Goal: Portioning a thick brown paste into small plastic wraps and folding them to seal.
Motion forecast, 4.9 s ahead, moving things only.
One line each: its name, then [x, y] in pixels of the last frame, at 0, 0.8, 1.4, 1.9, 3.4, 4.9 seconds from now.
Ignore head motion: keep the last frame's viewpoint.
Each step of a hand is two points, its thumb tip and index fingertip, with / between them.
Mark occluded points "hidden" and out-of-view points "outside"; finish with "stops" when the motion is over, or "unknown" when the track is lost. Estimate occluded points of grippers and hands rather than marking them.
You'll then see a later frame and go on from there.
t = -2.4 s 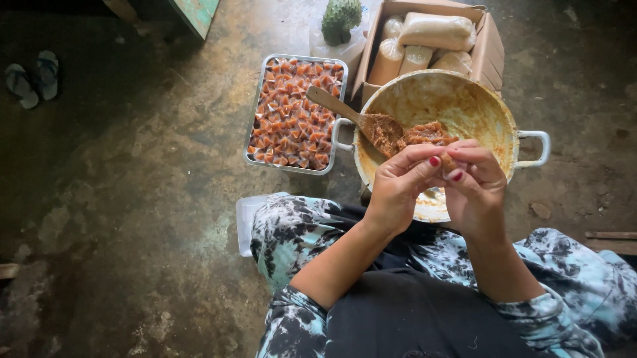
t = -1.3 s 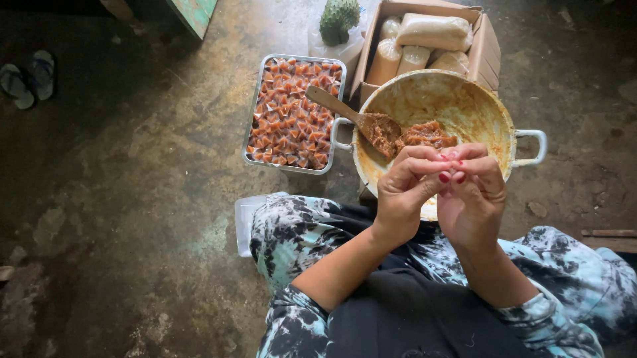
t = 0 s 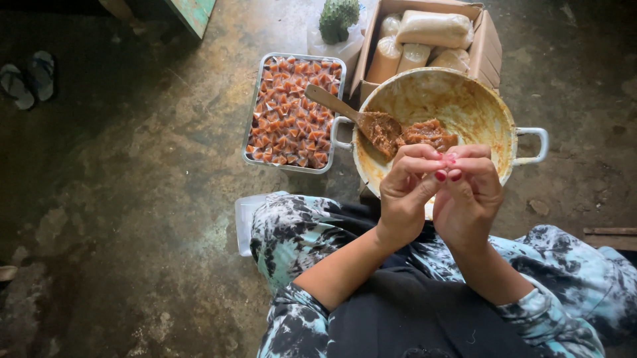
small plastic-wrapped paste packet: [447, 167] [433, 158] [288, 125] hidden hidden hidden
small metal spoon: [428, 190] [428, 190] [428, 190] [430, 186] [409, 156] [411, 163]
left hand: [442, 174]/[440, 161] [424, 162]/[425, 154] [282, 126]/[277, 122] [364, 190]/[362, 185] [400, 216]/[400, 222] [401, 215]/[399, 219]
right hand: [456, 169]/[452, 165] [442, 165]/[441, 152] [441, 167]/[443, 157] [437, 197]/[442, 193] [425, 175]/[416, 162] [430, 178]/[419, 168]

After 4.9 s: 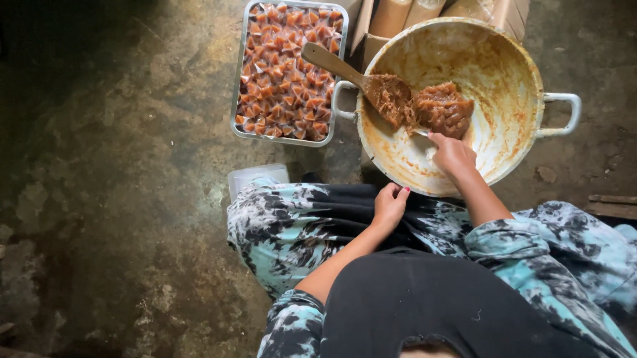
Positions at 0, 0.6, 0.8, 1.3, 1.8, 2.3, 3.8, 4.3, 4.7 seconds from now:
small metal spoon: [423, 133] [425, 138] [426, 131] [426, 133] [423, 143] [428, 132] [429, 140] [428, 153] [426, 144]
right hand: [442, 149]/[429, 136] [442, 153]/[429, 143] [444, 145]/[431, 132] [443, 149]/[430, 136] [444, 155]/[428, 144] [447, 147]/[434, 133] [437, 140]/[443, 149] [439, 166]/[434, 164] [438, 155]/[435, 156]

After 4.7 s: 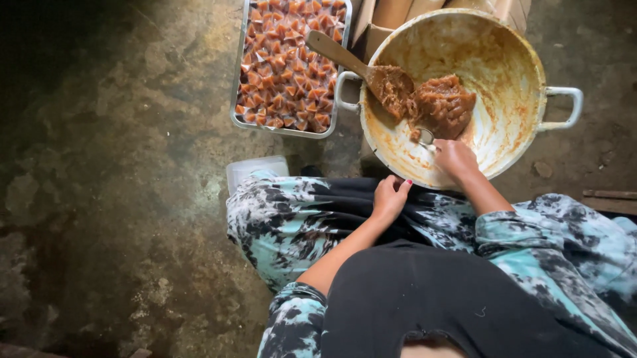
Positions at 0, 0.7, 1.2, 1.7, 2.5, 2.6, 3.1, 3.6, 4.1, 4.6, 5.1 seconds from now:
small metal spoon: [426, 138] [427, 132] [438, 141] [430, 141] [428, 143] [428, 145] [430, 149] [449, 140] [458, 142] [459, 151] [495, 150]
left hand: [409, 181]/[403, 186] [409, 182]/[403, 186] [410, 182]/[403, 187] [409, 182]/[402, 186] [409, 182]/[403, 186] [409, 181]/[402, 185] [410, 183]/[408, 190] [397, 240]/[396, 236] [397, 220]/[403, 218] [352, 210]/[352, 207] [406, 171]/[416, 157]
right hand: [438, 150]/[434, 151] [443, 144]/[437, 134] [454, 152]/[442, 147] [433, 136]/[445, 154] [442, 152]/[435, 144] [434, 162]/[435, 151] [447, 162]/[440, 153] [467, 160]/[460, 142] [475, 164]/[467, 145] [477, 172]/[469, 154] [502, 188]/[499, 156]

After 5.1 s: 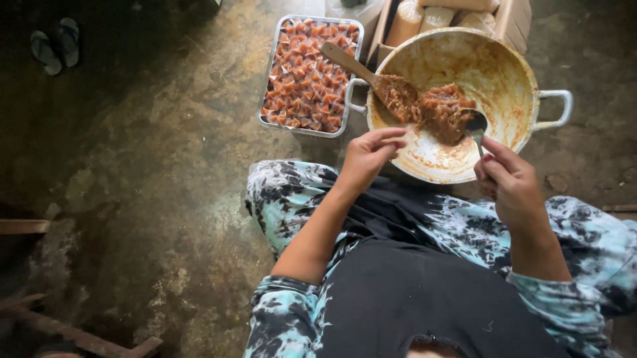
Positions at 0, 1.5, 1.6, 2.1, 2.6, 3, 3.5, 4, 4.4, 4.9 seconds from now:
small metal spoon: [477, 129] [440, 119] [439, 118] [437, 112] [470, 76] [440, 147] [442, 136] stops
small plastic-wrapped paste packet: hidden [430, 129] [430, 129] [431, 130] [428, 129] [424, 126] [432, 137] [441, 131] [438, 131] [443, 136]
left hand: [397, 145]/[406, 133] [436, 140]/[432, 110] [435, 140]/[431, 110] [429, 138]/[426, 108] [418, 140]/[414, 113] [409, 130]/[412, 116] [418, 132]/[422, 131] [425, 144]/[435, 120] [437, 135]/[440, 116] [422, 130]/[442, 130]
right hand: [484, 163]/[481, 136] [468, 161]/[469, 142] [467, 160]/[468, 142] [471, 154]/[470, 137] [520, 125]/[516, 105] [456, 165]/[458, 159] [447, 148]/[440, 130] [457, 141]/[444, 118] [455, 143]/[459, 128] [461, 130]/[464, 129]

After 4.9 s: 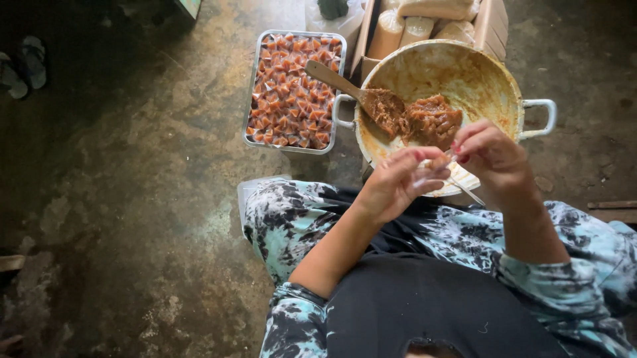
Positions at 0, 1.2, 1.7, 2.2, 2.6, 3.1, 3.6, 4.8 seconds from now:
small plastic-wrapped paste packet: [440, 162] [445, 166] [443, 165] [437, 165] [437, 167] [434, 153] [434, 153] [480, 158]
left hand: [419, 158]/[439, 156] [440, 168]/[442, 155] [438, 166]/[438, 155] [432, 158]/[439, 151] [431, 155]/[434, 154] [422, 146]/[426, 140] [423, 147]/[426, 138] [474, 163]/[474, 149]
right hand: [458, 156]/[461, 156] [458, 159]/[429, 140] [443, 158]/[425, 127] [446, 157]/[448, 158] [453, 149]/[447, 156] [440, 159]/[439, 141] [443, 155]/[442, 141] [487, 162]/[486, 156]

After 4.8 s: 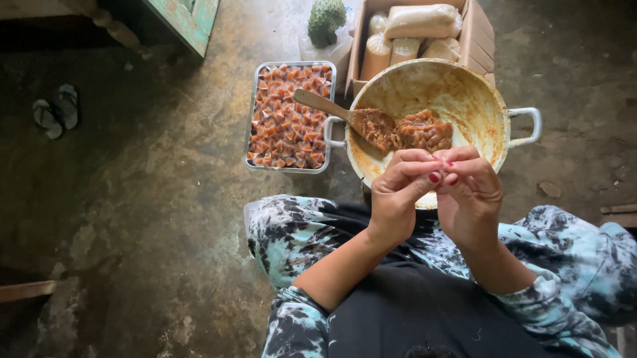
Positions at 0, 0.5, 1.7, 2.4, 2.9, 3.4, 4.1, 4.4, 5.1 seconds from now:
small plastic-wrapped paste packet: [443, 170] [432, 170] [423, 171] [421, 166] [424, 170] [421, 173] [408, 145] [403, 146] [395, 154]
left hand: [436, 175]/[435, 162] [418, 160]/[412, 146] [418, 179]/[415, 164] [411, 165]/[402, 148] [419, 179]/[415, 163] [418, 181]/[413, 167] [399, 153]/[404, 140] [396, 151]/[400, 137] [390, 162]/[392, 139]
right hand: [450, 174]/[450, 168] [450, 162]/[439, 159] [431, 172]/[432, 170] [438, 166]/[425, 156] [431, 173]/[433, 168] [429, 173]/[428, 172] [413, 154]/[414, 135] [409, 150]/[409, 137] [396, 148]/[401, 158]

